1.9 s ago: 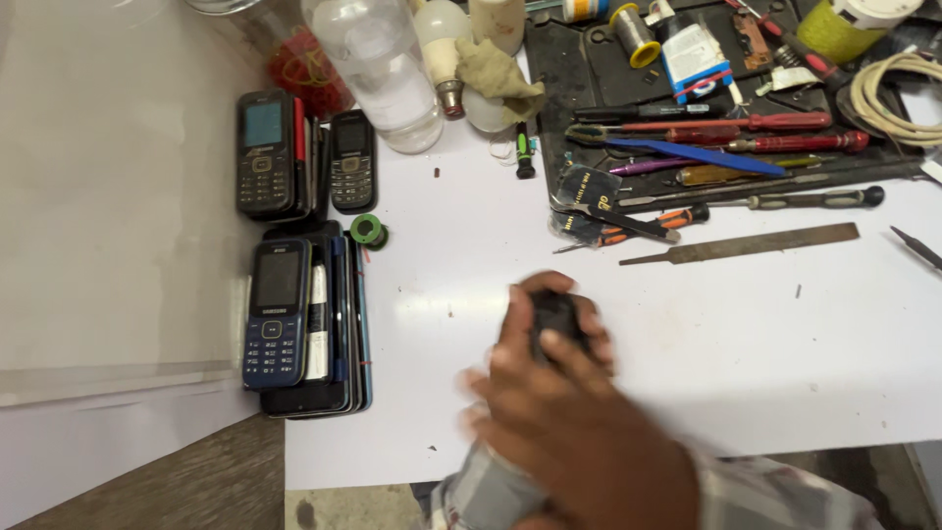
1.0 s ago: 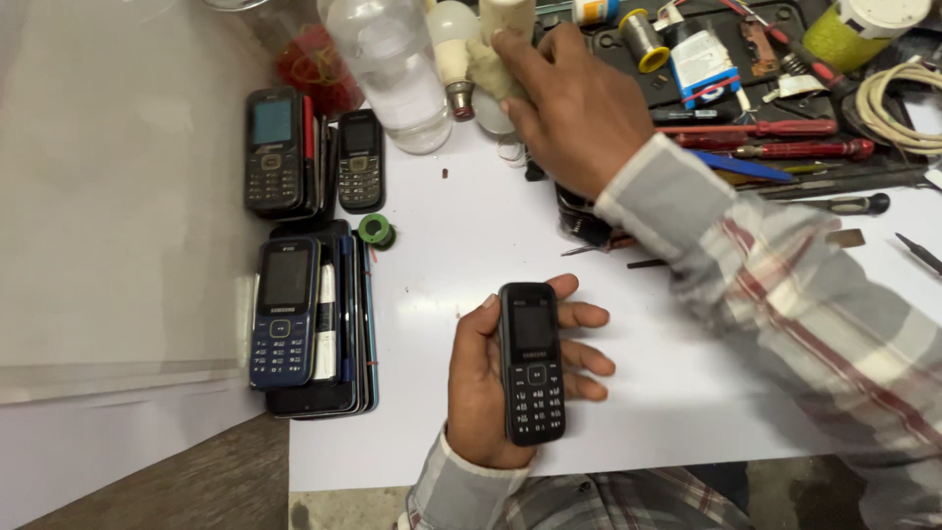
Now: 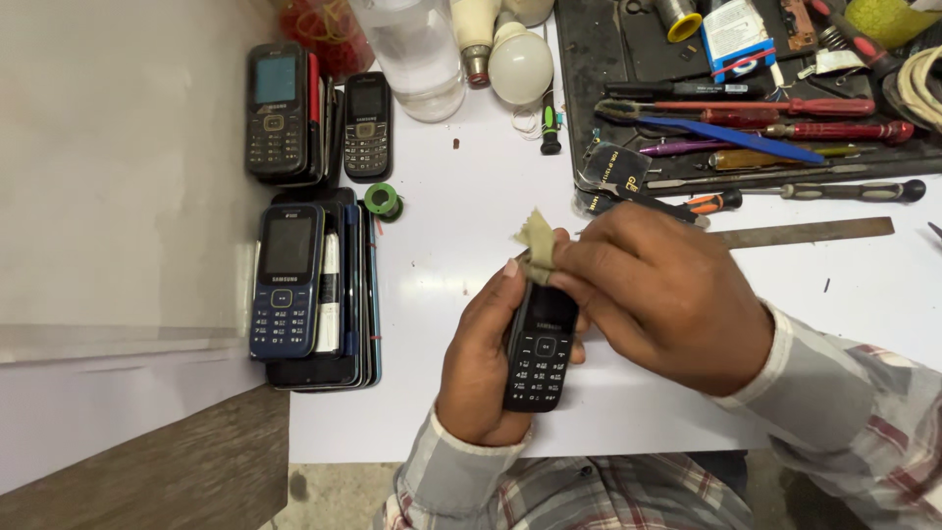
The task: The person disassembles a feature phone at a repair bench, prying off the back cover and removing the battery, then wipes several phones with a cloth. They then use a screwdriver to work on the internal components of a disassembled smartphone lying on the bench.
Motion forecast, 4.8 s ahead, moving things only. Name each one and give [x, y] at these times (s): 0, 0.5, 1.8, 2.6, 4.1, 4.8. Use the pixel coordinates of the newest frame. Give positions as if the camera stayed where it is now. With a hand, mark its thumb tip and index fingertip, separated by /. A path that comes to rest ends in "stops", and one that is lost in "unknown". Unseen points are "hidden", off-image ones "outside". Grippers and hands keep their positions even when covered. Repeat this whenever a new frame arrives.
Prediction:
black Samsung keypad phone: [542, 336] [539, 314] [547, 372] [529, 330] [576, 335] [474, 322]
small olive cleaning cloth: [537, 244] [522, 376] [562, 262] [517, 327] [595, 253] [579, 336]
left hand: [505, 255]/[572, 237] [450, 260]/[550, 227] [533, 280]/[585, 316] [489, 265]/[535, 218] [577, 306]/[572, 308] [496, 319]/[496, 276]
right hand: [565, 303]/[557, 267] [558, 401]/[525, 372] [576, 307]/[588, 293] [554, 375]/[533, 344] [610, 223]/[613, 240] [596, 334]/[595, 335]

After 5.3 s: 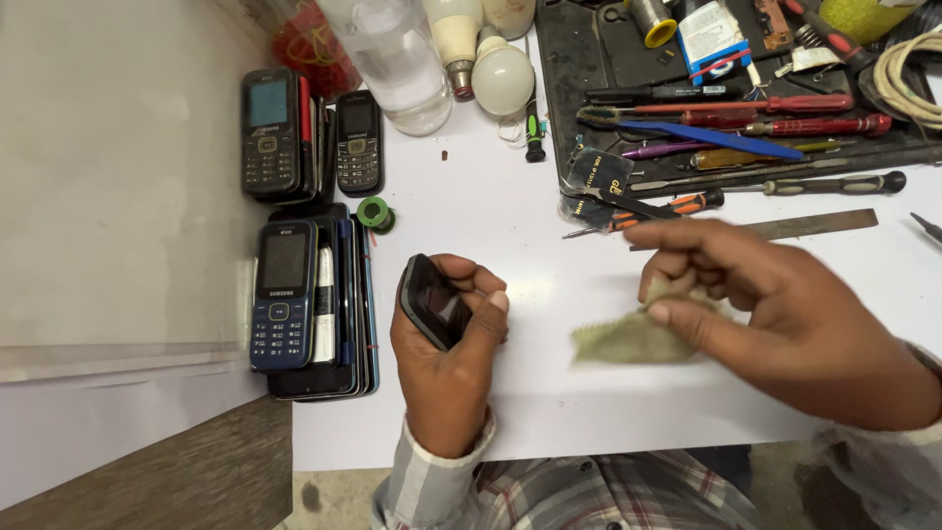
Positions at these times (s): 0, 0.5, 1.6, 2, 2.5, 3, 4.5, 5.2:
black Samsung keypad phone: [442, 315] [531, 334] [524, 344] [549, 353] [546, 356] [543, 353] [499, 323] [502, 321]
small olive cleaning cloth: [645, 330] [627, 321] [613, 349] [544, 340] [536, 355] [543, 355] [552, 354] [552, 354]
left hand: [500, 298]/[474, 276] [610, 352]/[573, 311] [589, 334]/[566, 310] [494, 277]/[565, 240] [490, 277]/[566, 248] [466, 284]/[560, 261] [447, 269]/[495, 271] [434, 273]/[489, 275]
right hand: [659, 317]/[631, 245] [644, 307]/[630, 257] [625, 345]/[617, 321] [572, 370]/[544, 335] [578, 392]/[540, 356] [558, 387]/[516, 354] [573, 376]/[554, 343] [573, 364]/[557, 337]

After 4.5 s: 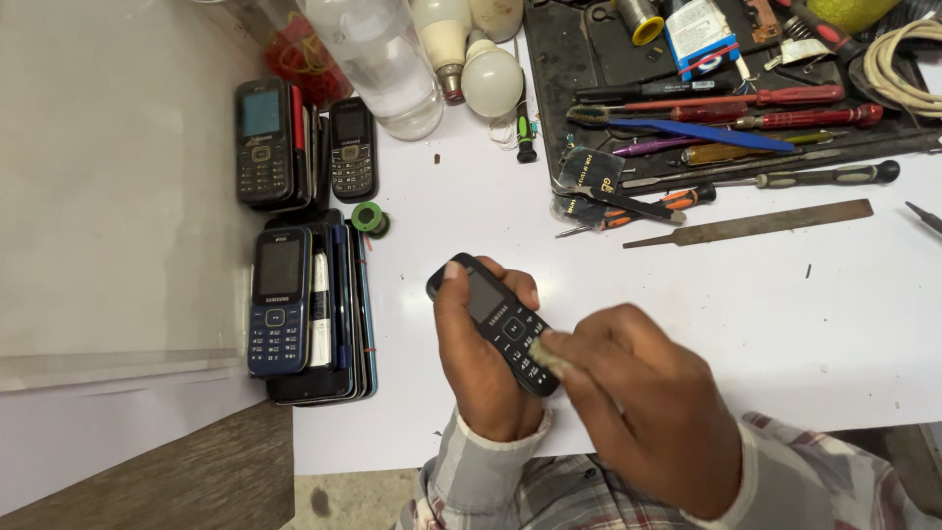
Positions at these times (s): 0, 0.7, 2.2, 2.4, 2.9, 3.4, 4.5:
black Samsung keypad phone: [496, 324] [499, 322] [557, 356] [544, 351] [502, 351] [594, 321] outside
small olive cleaning cloth: [546, 353] [545, 353] [542, 277] [562, 272] [538, 265] [538, 265] [627, 326]
left hand: [443, 271]/[491, 272] [431, 276]/[485, 276] [500, 294]/[560, 256] [490, 286]/[554, 249] [437, 287]/[538, 280] [501, 289]/[494, 249] [600, 344]/[581, 348]
right hand: [570, 375]/[550, 343] [570, 363]/[553, 336] [579, 307]/[555, 263] [598, 298]/[566, 263] [611, 279]/[591, 235] [622, 360]/[606, 341] outside

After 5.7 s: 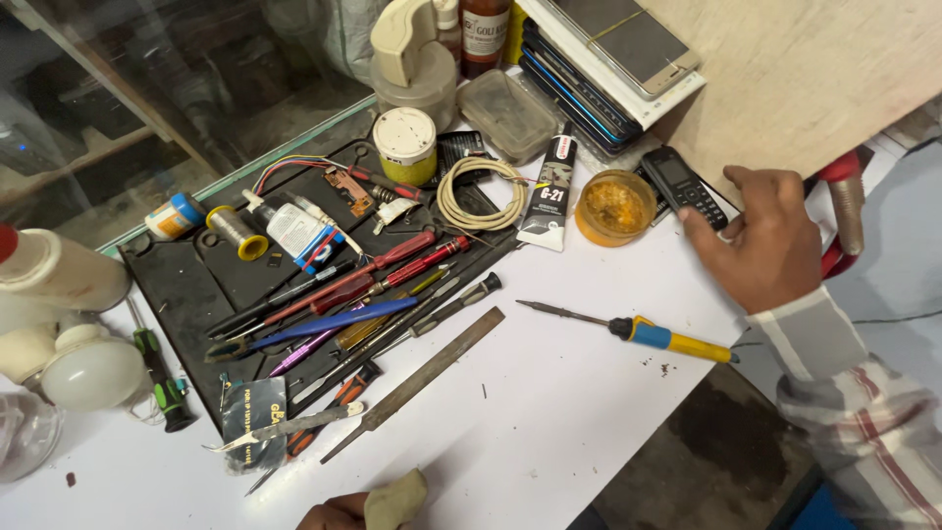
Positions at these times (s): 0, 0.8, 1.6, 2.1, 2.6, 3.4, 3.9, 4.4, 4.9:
small olive cleaning cloth: [395, 502] outside outside [410, 464] [433, 495] [395, 527] [399, 492] [398, 499] [429, 436]
left hand: [397, 491]/[380, 510] [400, 528]/outside outside [284, 524]/outside [283, 519]/outside [375, 507]/outside [381, 522]/[357, 495] [388, 517]/[383, 504] outside/[348, 511]
right hand: [691, 213]/[725, 176] [651, 307]/[661, 276] [417, 508]/[409, 475] [448, 439]/[438, 415] [444, 458]/[454, 455] [448, 458]/[437, 437] [457, 430]/[455, 413] [463, 435]/[441, 413] [464, 422]/[465, 413]

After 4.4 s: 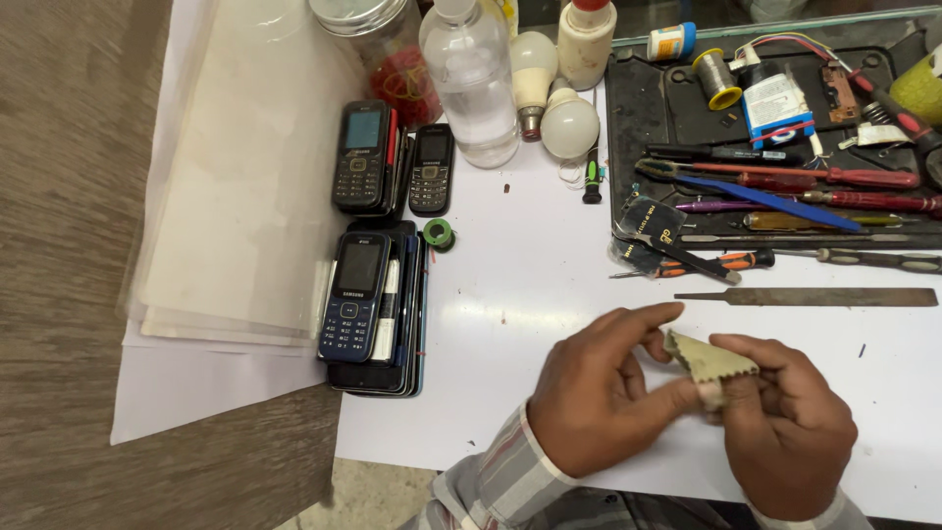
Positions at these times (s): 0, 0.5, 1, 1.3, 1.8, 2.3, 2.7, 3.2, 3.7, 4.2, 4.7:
small olive cleaning cloth: [708, 367] [738, 347] [709, 378] [701, 378] [695, 381] [692, 381] [690, 382] [688, 384] [636, 364] [610, 341] [584, 319]
blue Samsung keypad phone: [353, 297] [353, 297] [353, 297] [353, 297] [351, 291] [349, 287] [336, 283] [347, 289] [336, 286] stops
white phone body with battery: [386, 309] [386, 309] [386, 309] [386, 309] [386, 309] [386, 309] [386, 309] [384, 299] [366, 295] stops
left hand: [680, 372]/[668, 363] [653, 352]/[657, 344] [575, 346]/[563, 323] [422, 322]/[394, 297] [389, 333]/[354, 297] [361, 314]/[329, 297] [345, 312]/[321, 292] [369, 316]/[329, 323] [362, 309]/[341, 291] [349, 317]/[330, 274] [364, 318]/[334, 274]
right hand: [735, 373]/[725, 342] [754, 364]/[749, 359] [754, 397]/[715, 342] [750, 404]/[709, 342] [742, 405]/[699, 343] [741, 405]/[701, 342] [739, 403]/[699, 342] [736, 407]/[696, 345] [663, 379]/[658, 314] [465, 303]/[454, 291] [390, 279]/[400, 289]

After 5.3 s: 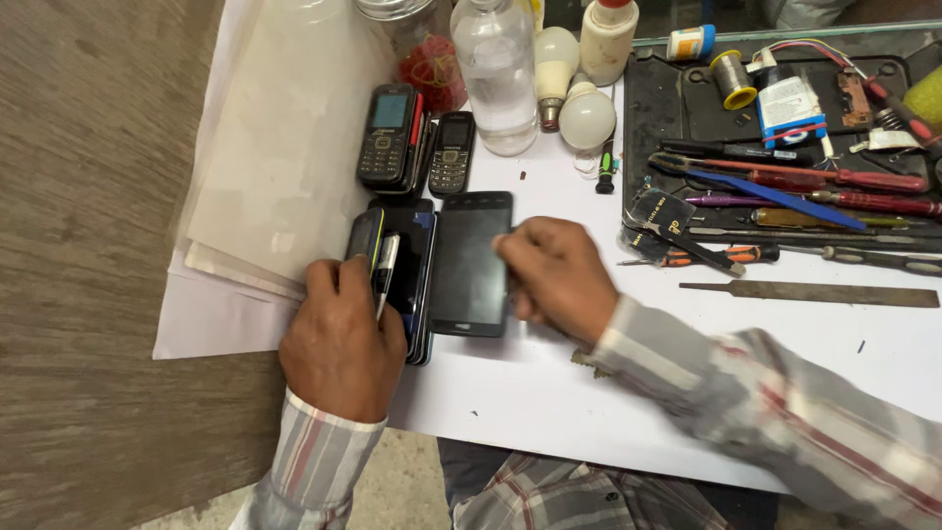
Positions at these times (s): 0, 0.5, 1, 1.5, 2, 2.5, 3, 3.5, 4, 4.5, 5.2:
small olive cleaning cloth: [592, 353] hidden hidden hidden [536, 366] [549, 363] [607, 239] [550, 379] [603, 239] [578, 335] [598, 243]
white phone body with battery: [384, 274] [409, 286] [400, 295] stops
black LG smartphone: [471, 264] [575, 301] [561, 328] [510, 315] [547, 305] [573, 315] [588, 347] [571, 319] [595, 352] [583, 341] [594, 359]
left hand: [381, 307]/[361, 268] [437, 301]/[387, 239] [516, 331]/[492, 294] [497, 318]/[548, 281] [496, 259]/[549, 224] [518, 266]/[581, 236] [540, 287]/[610, 269] [505, 270]/[563, 234] [539, 288]/[613, 287] [528, 278]/[587, 253] [557, 300]/[610, 279]
right hand: [502, 241]/[508, 269] [615, 277]/[624, 306] [602, 313]/[614, 342] [599, 343]/[596, 305] [548, 401]/[547, 367] [533, 399]/[548, 376] [591, 254]/[614, 256] [555, 401]/[556, 388] [585, 261]/[609, 260] [572, 369]/[582, 355] [595, 266]/[598, 255]

